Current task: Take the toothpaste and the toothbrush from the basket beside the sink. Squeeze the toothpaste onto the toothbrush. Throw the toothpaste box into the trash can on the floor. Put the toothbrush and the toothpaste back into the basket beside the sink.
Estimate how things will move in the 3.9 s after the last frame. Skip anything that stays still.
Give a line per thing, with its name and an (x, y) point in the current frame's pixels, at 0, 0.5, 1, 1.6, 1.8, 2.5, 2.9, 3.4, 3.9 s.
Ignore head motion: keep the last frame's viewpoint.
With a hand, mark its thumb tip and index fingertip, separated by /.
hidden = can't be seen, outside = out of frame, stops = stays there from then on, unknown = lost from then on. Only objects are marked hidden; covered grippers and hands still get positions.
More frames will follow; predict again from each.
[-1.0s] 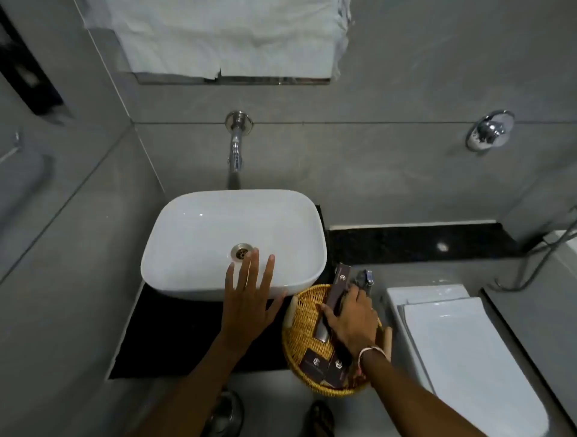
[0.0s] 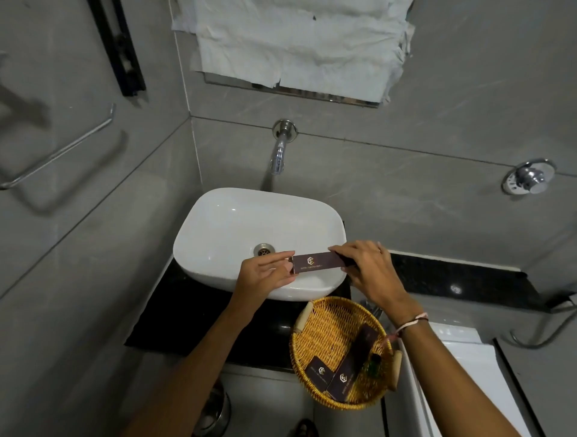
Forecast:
long dark brown toothpaste box: (322, 261) (317, 240) (273, 233) (175, 336) (170, 378) (177, 412) (181, 415) (181, 415) hidden
small toothpaste tube with red cap: hidden hidden (239, 291) outside outside outside outside (172, 340) (319, 315)
white toothbrush: hidden hidden hidden (132, 415) outside outside outside (231, 333) (354, 319)
left hand: (290, 264)/(291, 252) (272, 262)/(283, 256) (229, 283)/(240, 279) outside outside outside outside (178, 351)/(164, 334) (324, 319)/(325, 313)
right hand: (344, 269)/(333, 246) (344, 234)/(323, 221) (300, 227)/(273, 218) (175, 366)/(182, 342) (162, 410)/(171, 377) outside/(187, 432) (191, 436)/(186, 433) (223, 358)/(223, 356) (347, 333)/(348, 340)

